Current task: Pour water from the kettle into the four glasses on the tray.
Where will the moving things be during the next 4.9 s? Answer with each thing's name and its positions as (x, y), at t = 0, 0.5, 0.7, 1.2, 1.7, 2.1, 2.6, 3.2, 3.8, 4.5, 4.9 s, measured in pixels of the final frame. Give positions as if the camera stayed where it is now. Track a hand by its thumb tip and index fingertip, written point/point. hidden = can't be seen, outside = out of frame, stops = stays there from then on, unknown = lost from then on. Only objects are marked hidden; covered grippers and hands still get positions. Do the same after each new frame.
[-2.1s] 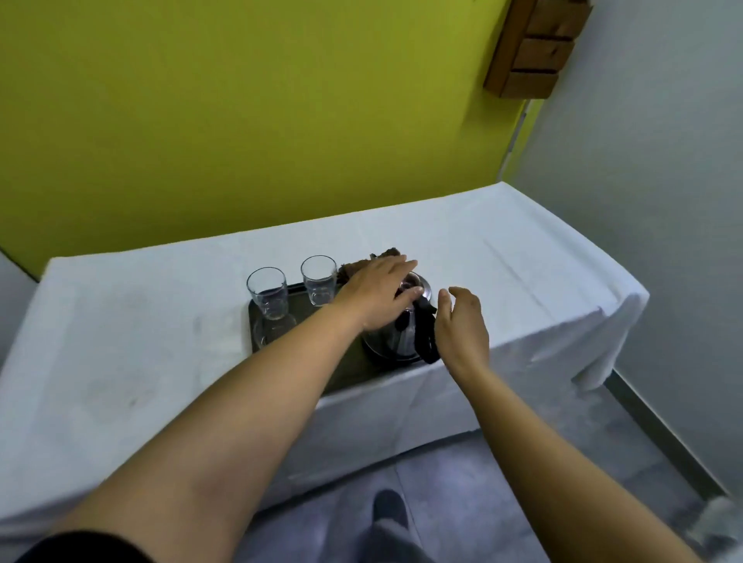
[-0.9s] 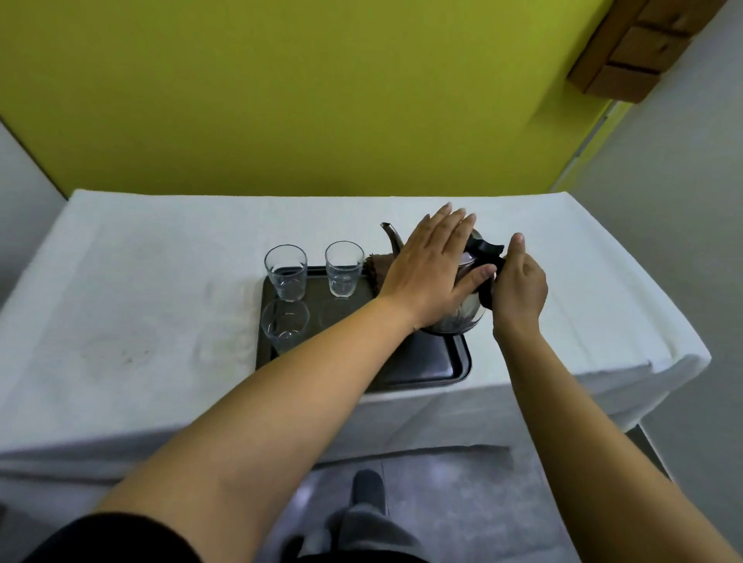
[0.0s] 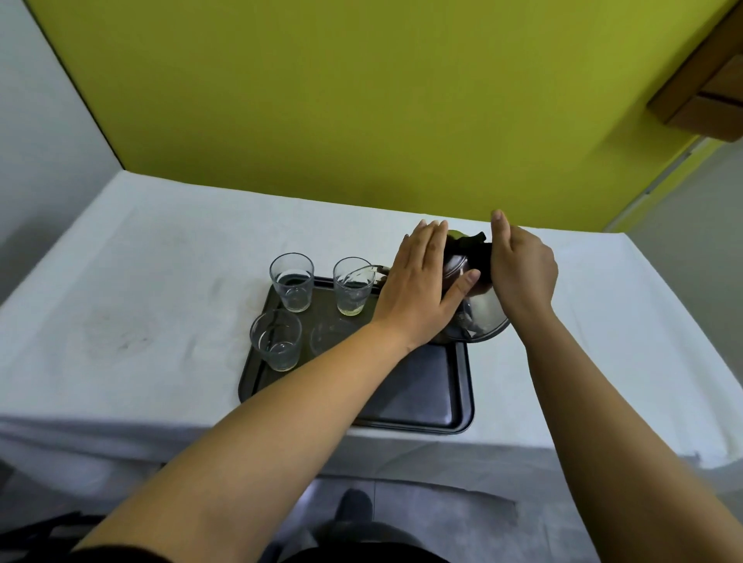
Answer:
steel kettle with black handle: (464, 293) (476, 280) (478, 274) (481, 271) (464, 298) (462, 325) (442, 387) (444, 382) (459, 364) (457, 379) (450, 347)
left hand: (473, 268)/(438, 223) (478, 255)/(439, 212) (479, 249)/(439, 205) (485, 245)/(444, 201) (486, 273)/(458, 229) (490, 300)/(466, 252) (448, 356)/(425, 292) (439, 351)/(410, 287) (440, 332)/(412, 270) (466, 349)/(444, 293) (476, 306)/(454, 261)
right hand: (504, 211)/(502, 259) (506, 182)/(512, 232) (505, 172)/(510, 219) (513, 171)/(521, 225) (521, 232)/(506, 275) (533, 258)/(520, 304) (506, 290)/(505, 348) (489, 269)/(491, 332) (485, 236)/(497, 290) (512, 289)/(514, 344) (517, 265)/(494, 308)

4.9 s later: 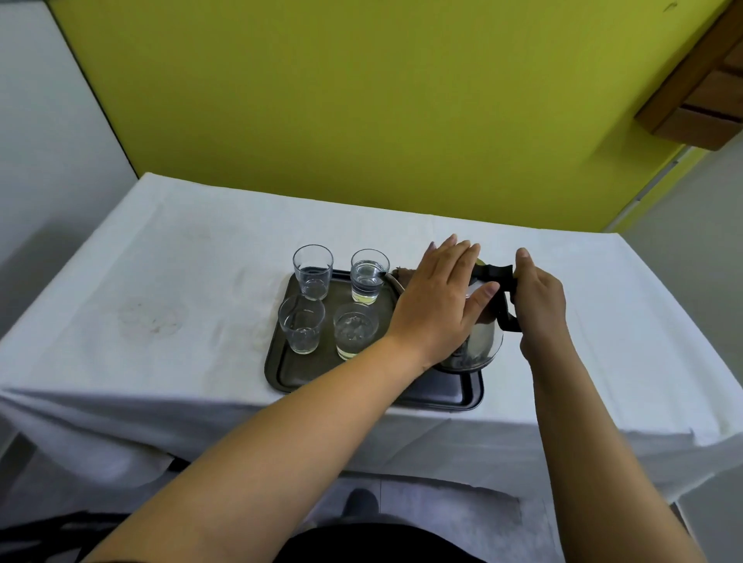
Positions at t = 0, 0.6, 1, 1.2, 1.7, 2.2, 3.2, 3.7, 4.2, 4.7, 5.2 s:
steel kettle with black handle: (466, 318) (440, 252) (422, 243) (420, 239) (414, 233) (415, 231) (428, 267) (409, 305) stops
left hand: (490, 278)/(467, 244) (437, 205)/(414, 177) (404, 213)/(382, 181) (401, 211)/(377, 182) (393, 204)/(370, 181) (394, 206)/(371, 179) (431, 229)/(413, 191) (392, 276)/(371, 234) (389, 283)/(359, 239) stops
right hand: (523, 246)/(502, 287) (476, 160)/(476, 206) (433, 150)/(448, 196) (425, 146)/(441, 190) (412, 141)/(433, 187) (411, 140)/(433, 185) (476, 186)/(482, 233) (428, 209)/(442, 261) (409, 203)/(426, 254) stops

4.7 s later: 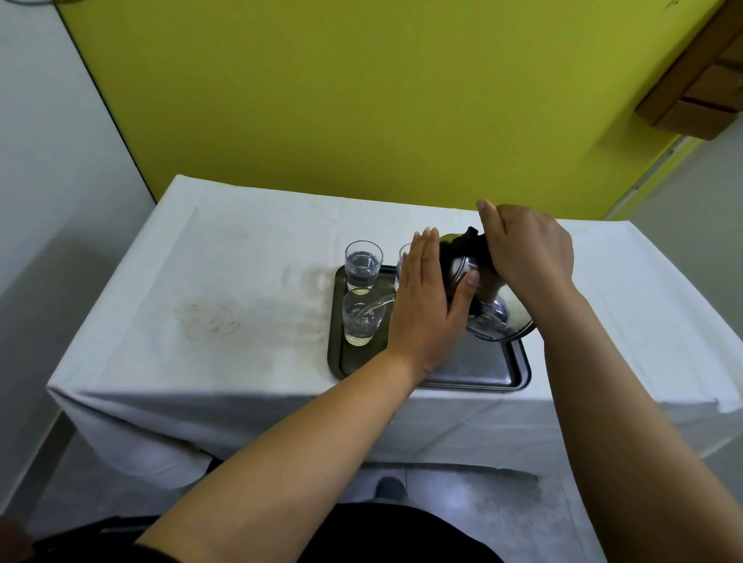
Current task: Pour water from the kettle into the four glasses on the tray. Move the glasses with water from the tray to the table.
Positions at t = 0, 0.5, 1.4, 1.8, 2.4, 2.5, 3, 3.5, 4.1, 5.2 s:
steel kettle with black handle: (485, 291) (488, 291) (503, 306) (505, 325) (484, 339) (481, 341) (481, 342) (493, 331) stops
clear drinking glass: (361, 317) (361, 317) (361, 317) (361, 317) (361, 317) (361, 317) (361, 317) (361, 317) (363, 315) (293, 298)
clear drinking glass: (415, 319) (415, 319) (415, 319) (415, 319) (415, 319) (415, 319) (415, 319) (415, 318) (414, 318) (372, 296)
left hand: (468, 272)/(431, 233) (474, 274)/(434, 233) (536, 270)/(502, 224) (554, 290)/(532, 250) (559, 309)/(529, 272) (557, 311)/(528, 274) (546, 316)/(528, 276) (475, 301)/(451, 262) (386, 332)/(344, 290) (321, 309)/(282, 290)
right hand: (488, 198)/(497, 238) (489, 196)/(502, 240) (563, 228)/(557, 273) (585, 283)/(560, 316) (565, 320)/(530, 329) (563, 323)/(528, 330) (555, 331)/(524, 332) (510, 291)/(520, 292) (393, 331)/(438, 298) (352, 314)/(374, 286)

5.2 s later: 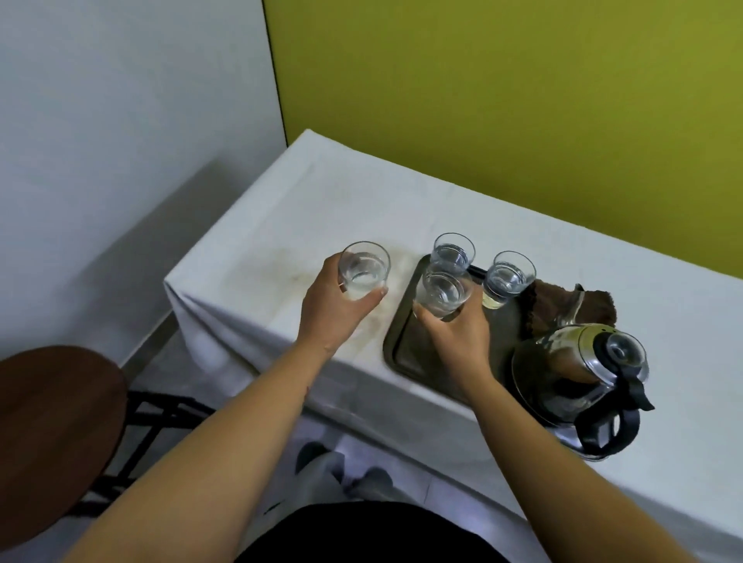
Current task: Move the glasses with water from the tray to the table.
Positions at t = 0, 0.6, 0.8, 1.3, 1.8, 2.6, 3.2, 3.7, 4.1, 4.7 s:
clear drinking glass: (363, 270) (262, 253) (255, 247) (252, 246) (255, 248) (249, 246) stops
clear drinking glass: (442, 293) (340, 220) (336, 193) (329, 161) (327, 163) (321, 166) stops
clear drinking glass: (452, 255) (452, 255) (452, 255) (452, 255) (452, 255) (452, 255) (446, 254) (448, 250) (457, 203) (635, 226)
clear drinking glass: (506, 279) (506, 279) (506, 279) (506, 279) (506, 279) (506, 279) (503, 273) (504, 273) (522, 239) outside
left hand: (385, 289)/(355, 259) (284, 264)/(252, 241) (275, 255)/(244, 232) (269, 256)/(240, 231) (272, 257)/(244, 231) (396, 243)/(365, 209) (458, 274)/(434, 237) (463, 268)/(440, 234) (477, 220)/(452, 184) (664, 256)/(642, 209)
right hand: (415, 304)/(449, 282) (318, 237)/(346, 217) (314, 207)/(344, 192) (310, 176)/(339, 162) (307, 178)/(338, 162) (410, 201)/(446, 185) (479, 271)/(536, 268) (480, 272)/(518, 268) (500, 238)/(541, 229) (727, 291)/outside

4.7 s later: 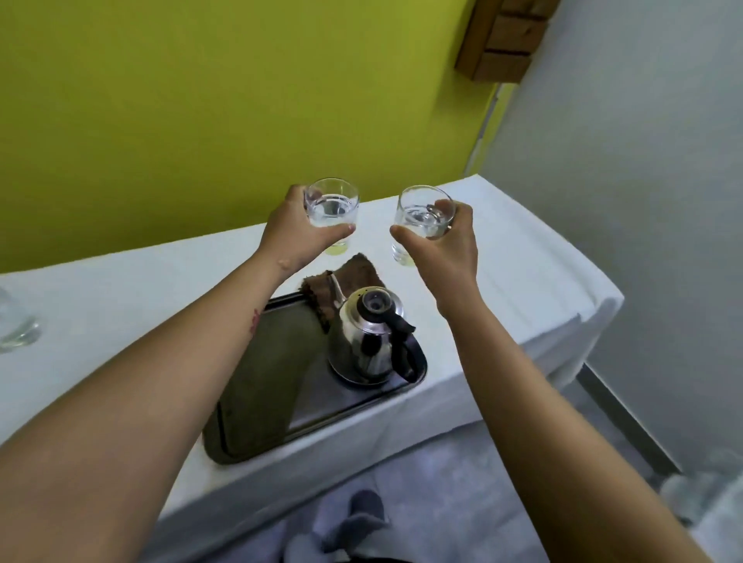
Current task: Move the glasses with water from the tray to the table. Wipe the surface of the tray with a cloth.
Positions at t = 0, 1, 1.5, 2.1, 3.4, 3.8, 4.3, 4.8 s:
steel kettle with black handle: (369, 334) (369, 334) (369, 334) (369, 334) (369, 334) (371, 332) (297, 337) (206, 307)
clear drinking glass: (332, 212) (482, 206) stops
clear drinking glass: (420, 222) (565, 264) (565, 270) (563, 273) (553, 277) stops
brown cloth: (342, 286) (342, 286) (342, 286) (342, 286) (342, 286) (342, 286) (342, 286) (342, 320)
left hand: (361, 225)/(330, 196) (497, 217)/(473, 200) (498, 210)/(473, 195) (499, 212)/(462, 201) (432, 361)/(425, 357) (373, 342)/(419, 349) (233, 351)/(289, 364) (120, 311)/(181, 340)
right hand: (402, 230)/(440, 211) (549, 261)/(578, 253) (549, 267)/(577, 258) (548, 268)/(576, 262) (466, 339)/(478, 317) (431, 321)/(438, 295) (362, 327)/(358, 296) (336, 350)/(345, 334)

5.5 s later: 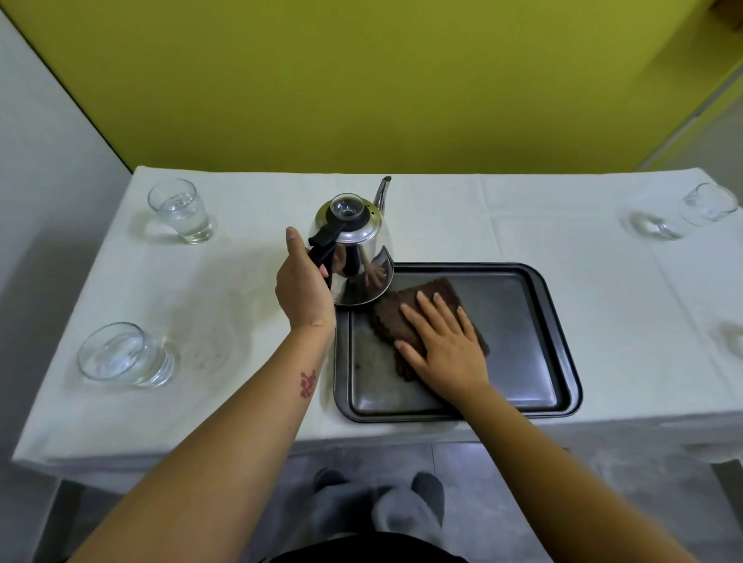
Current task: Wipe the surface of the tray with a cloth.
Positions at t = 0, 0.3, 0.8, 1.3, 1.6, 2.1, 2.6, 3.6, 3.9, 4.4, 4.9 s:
steel kettle with black handle: (352, 248) (351, 248) (351, 247) (353, 248) (354, 246) (356, 246) (397, 264) (420, 328) stops
brown cloth: (427, 326) (408, 321) (403, 336) (423, 339) (469, 356) (486, 319) (509, 330) (504, 321) (507, 304) (579, 290) (570, 280)
left hand: (289, 231)/(324, 273) (288, 231)/(325, 271) (290, 230)/(327, 270) (290, 228)/(326, 269) (291, 228)/(327, 269) (296, 229)/(328, 268) (345, 257)/(388, 291) (353, 350)/(334, 330) (359, 369)/(339, 328) (358, 367)/(340, 324) (358, 373)/(339, 330)
right hand: (399, 339)/(407, 303) (374, 340)/(381, 302) (372, 357)/(375, 318) (390, 360)/(390, 324) (446, 373)/(444, 338) (477, 320)/(478, 294) (495, 341)/(501, 309) (504, 344)/(500, 310) (523, 320)/(517, 300) (571, 296)/(575, 271) (566, 285)/(555, 263)

